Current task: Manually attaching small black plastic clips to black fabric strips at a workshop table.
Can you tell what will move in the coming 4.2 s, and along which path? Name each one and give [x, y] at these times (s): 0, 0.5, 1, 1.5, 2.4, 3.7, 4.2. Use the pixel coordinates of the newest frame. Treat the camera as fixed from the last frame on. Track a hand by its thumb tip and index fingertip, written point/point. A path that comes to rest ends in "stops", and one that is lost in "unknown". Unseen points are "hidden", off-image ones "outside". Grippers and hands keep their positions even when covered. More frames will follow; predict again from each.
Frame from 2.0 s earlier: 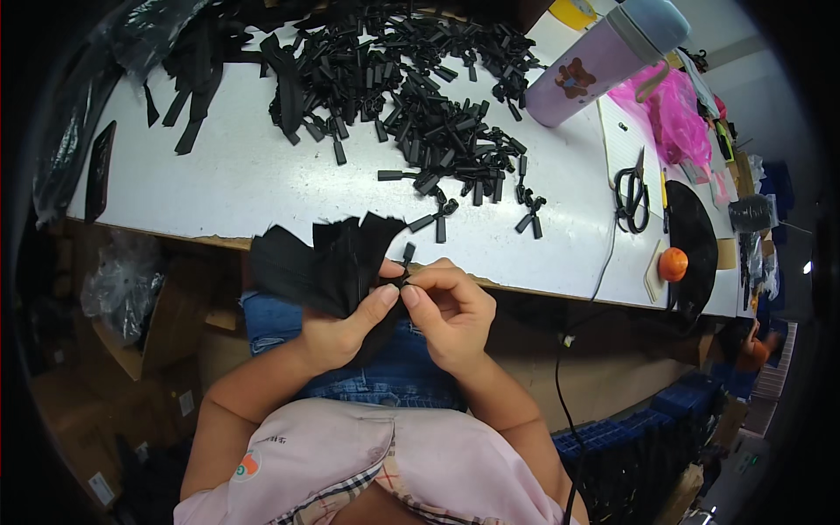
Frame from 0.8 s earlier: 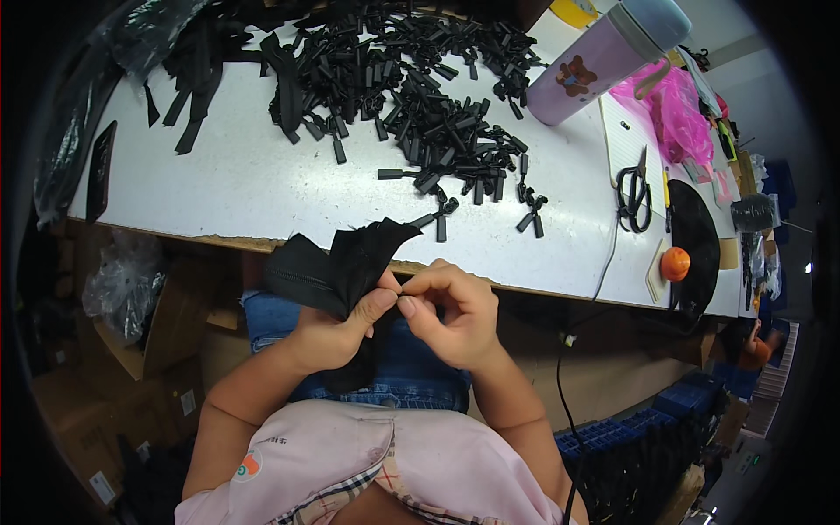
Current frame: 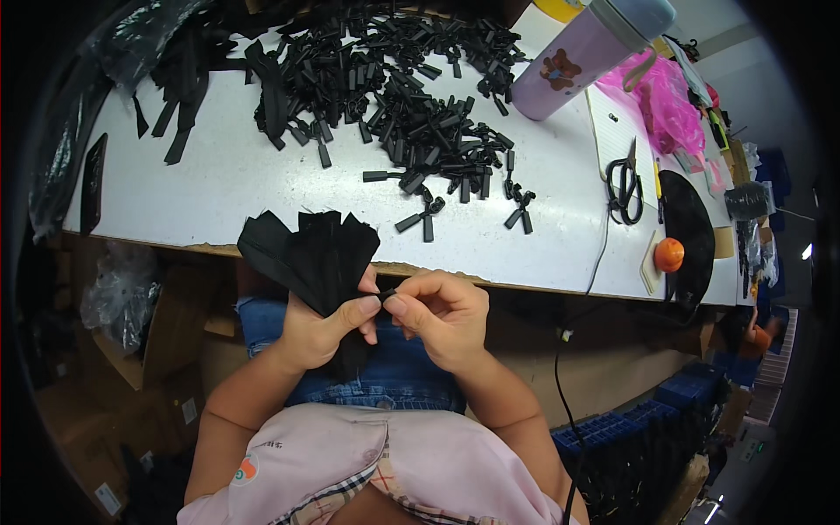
bundle of black fabric strips: [322, 266] [323, 349] [331, 253] [334, 258] [329, 261] [333, 270] [332, 281]
black plastic clip: hidden hidden hidden [475, 224] [396, 248] [397, 255] hidden
left hand: [375, 299]/[372, 279] [375, 315]/[384, 298] [367, 276]/[373, 264] [386, 284]/[383, 269] [383, 288]/[380, 262] [376, 289]/[383, 263] [380, 300]/[383, 270]
right hand: [395, 305]/[394, 298] [393, 302]/[386, 300] [496, 193]/[492, 171] [482, 238]/[485, 226] [403, 292]/[393, 276] [391, 293]/[395, 285] [393, 301]/[390, 295]

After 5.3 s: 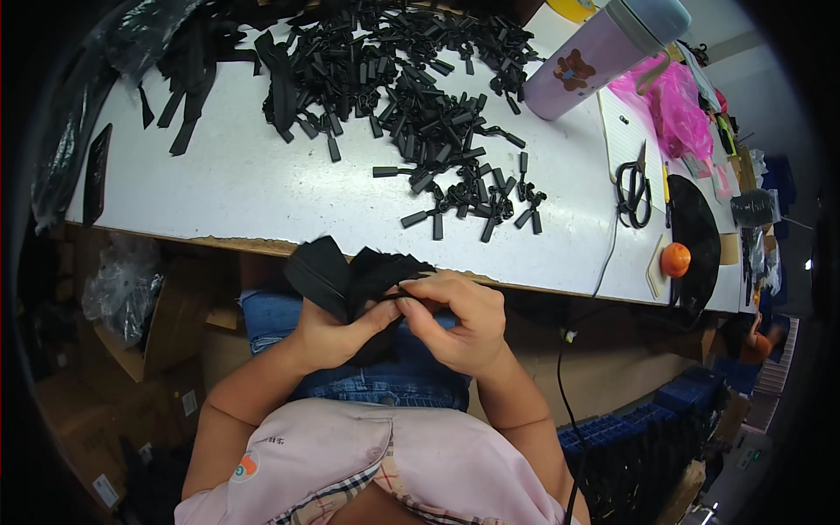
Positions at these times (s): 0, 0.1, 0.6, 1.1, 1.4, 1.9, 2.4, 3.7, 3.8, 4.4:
bundle of black fabric strips: [354, 282] [342, 282] [351, 250] [326, 247] [352, 283] [382, 303] [392, 273] [272, 262] [284, 257] [364, 262]
left hand: [393, 309]/[392, 286] [392, 309]/[389, 287] [373, 271]/[386, 286] [355, 267]/[373, 270] [376, 271]/[387, 260] [407, 346]/[423, 301] [390, 319]/[410, 293] [322, 260]/[329, 258] [330, 254]/[349, 269] [400, 308]/[405, 294]
right hand: [408, 301]/[411, 284] [412, 304]/[411, 289] [393, 299]/[401, 280] [587, 272]/[553, 256] [409, 289]/[412, 267] [415, 301]/[406, 274] [458, 267]/[437, 272] outside/[517, 524] outside [402, 293]/[408, 266]

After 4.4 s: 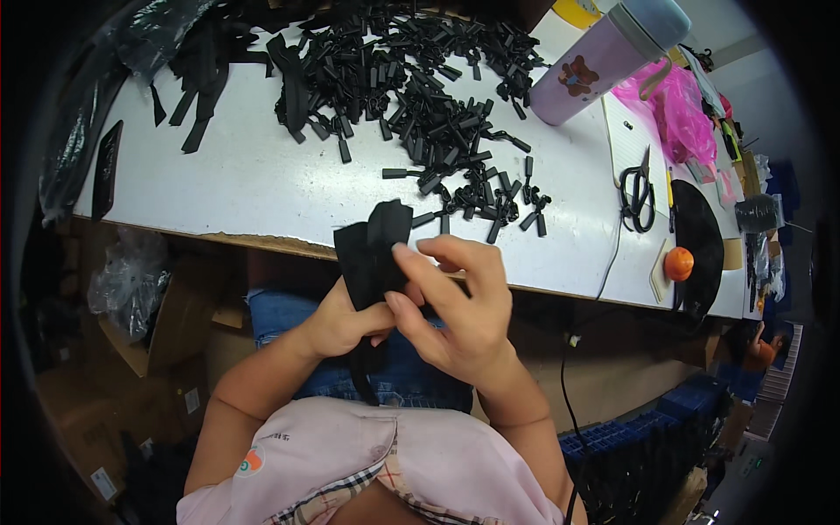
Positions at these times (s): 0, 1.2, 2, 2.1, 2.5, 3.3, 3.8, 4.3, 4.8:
bundle of black fabric strips: [371, 260] [344, 249] [307, 249] [311, 247] [309, 249] [342, 272] [335, 283] [338, 256] [359, 260]
black plastic clip: hidden hidden hidden hidden hidden hidden hidden [449, 217] [395, 251]
left hand: [405, 306]/[410, 292] [382, 291]/[385, 297] [346, 269]/[352, 280] [351, 271]/[352, 281] [364, 286]/[355, 278] [400, 310]/[397, 291] [387, 301]/[384, 294] [389, 279]/[387, 273] [397, 288]/[397, 278]

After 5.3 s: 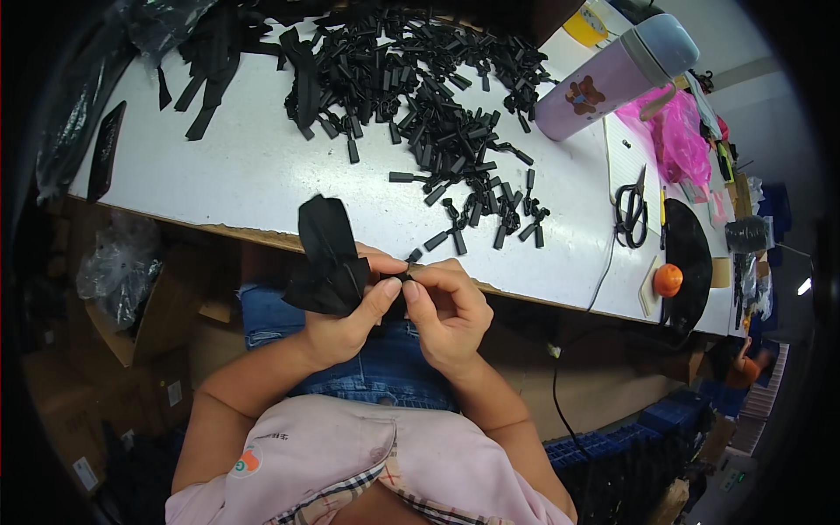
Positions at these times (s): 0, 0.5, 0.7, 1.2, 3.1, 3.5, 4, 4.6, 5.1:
bundle of black fabric strips: [331, 269] [342, 260] [342, 261] [342, 270] [328, 270] [339, 253] [347, 254] [350, 258] [337, 257]
black plastic clip: hidden hidden hidden hidden hidden hidden [476, 203] [392, 245] [402, 264]
left hand: [394, 286]/[397, 264] [392, 295]/[402, 281] [391, 296]/[402, 284] [391, 297]/[401, 279] [396, 299]/[393, 276] [380, 276]/[391, 269] [397, 280]/[393, 266] [399, 287]/[399, 270] [390, 289]/[393, 269]
right hand: [408, 288]/[414, 276] [414, 298]/[414, 297] [412, 294]/[412, 296] [407, 303]/[401, 302] [407, 296]/[410, 295] [436, 230]/[437, 219] [488, 195]/[493, 186] [415, 284]/[416, 273] [408, 293]/[410, 285]

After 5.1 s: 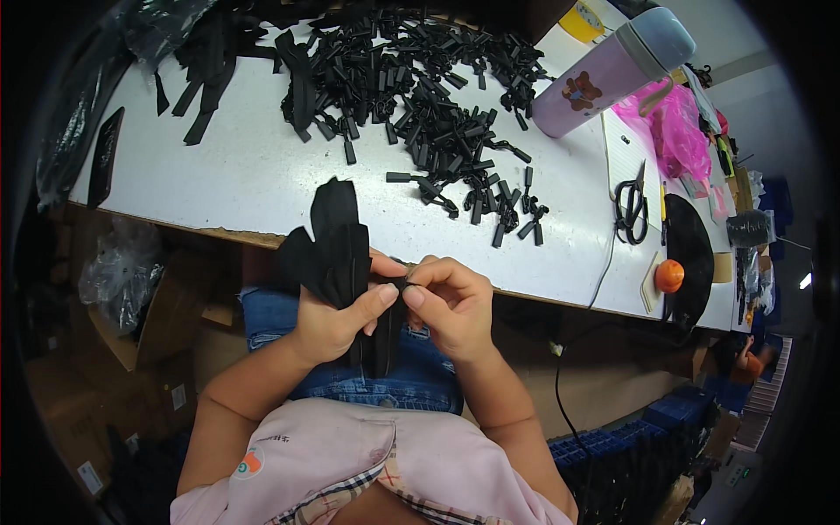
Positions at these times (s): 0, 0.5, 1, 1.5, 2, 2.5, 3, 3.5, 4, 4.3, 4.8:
bundle of black fabric strips: [335, 259] [345, 259] [345, 258] [353, 248] [346, 262] [363, 256] [366, 261] [342, 253] [336, 249] [341, 252] [349, 255]
black plastic clip: [444, 203] [444, 203] [444, 203] [444, 203] [444, 203] [445, 203] [408, 269] [390, 249] [403, 254] stops
left hand: [388, 290]/[391, 270] [394, 290]/[403, 271] [393, 290]/[400, 274] [384, 270]/[387, 273] [393, 295]/[392, 279] [397, 278]/[403, 275] [399, 282]/[396, 271] [397, 278]/[393, 267] [390, 276]/[392, 257] [393, 282]/[401, 265] [394, 285]/[401, 262]
right hand: [407, 294]/[409, 285] [408, 290]/[411, 286] [408, 296]/[413, 290] [392, 303]/[400, 279] [406, 294]/[408, 294] [458, 221]/[461, 208] [424, 284]/[427, 271] [415, 283]/[410, 264] [409, 279]/[413, 271] [408, 288]/[409, 287] [415, 287]/[410, 287]

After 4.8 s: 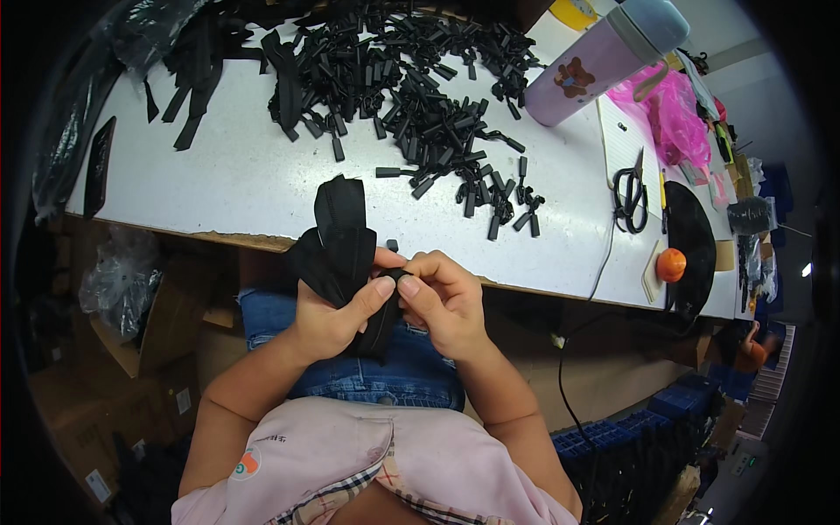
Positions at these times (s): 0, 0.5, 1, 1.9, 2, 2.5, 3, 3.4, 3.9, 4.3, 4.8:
bundle of black fabric strips: [339, 253] [330, 259] [341, 264] [329, 236] [343, 240] [372, 258] [362, 259] [352, 263] [329, 246] [340, 246] [342, 248]
black plastic clip: [392, 248] [398, 276] hidden hidden hidden hidden hidden hidden hidden hidden hidden
black plastic clip: hidden hidden hidden hidden hidden hidden hidden [471, 200] [466, 200] [461, 207] [456, 208]
left hand: [386, 282]/[392, 258] [387, 288]/[387, 267] [388, 290]/[387, 286] [351, 244]/[375, 261] [326, 227]/[383, 256] [390, 322]/[404, 253] [394, 297]/[393, 285] [395, 285]/[394, 275] [370, 266]/[375, 262] [378, 271]/[383, 267] [385, 274]/[388, 264]
right hand: [407, 284]/[403, 284] [403, 287]/[408, 282] [403, 299]/[407, 284] [386, 325]/[399, 315] [389, 308]/[400, 287] [381, 301]/[397, 292] [412, 287]/[413, 282] [410, 283]/[406, 284] [467, 210]/[477, 183] [485, 241]/[488, 219] [471, 227]/[474, 212]

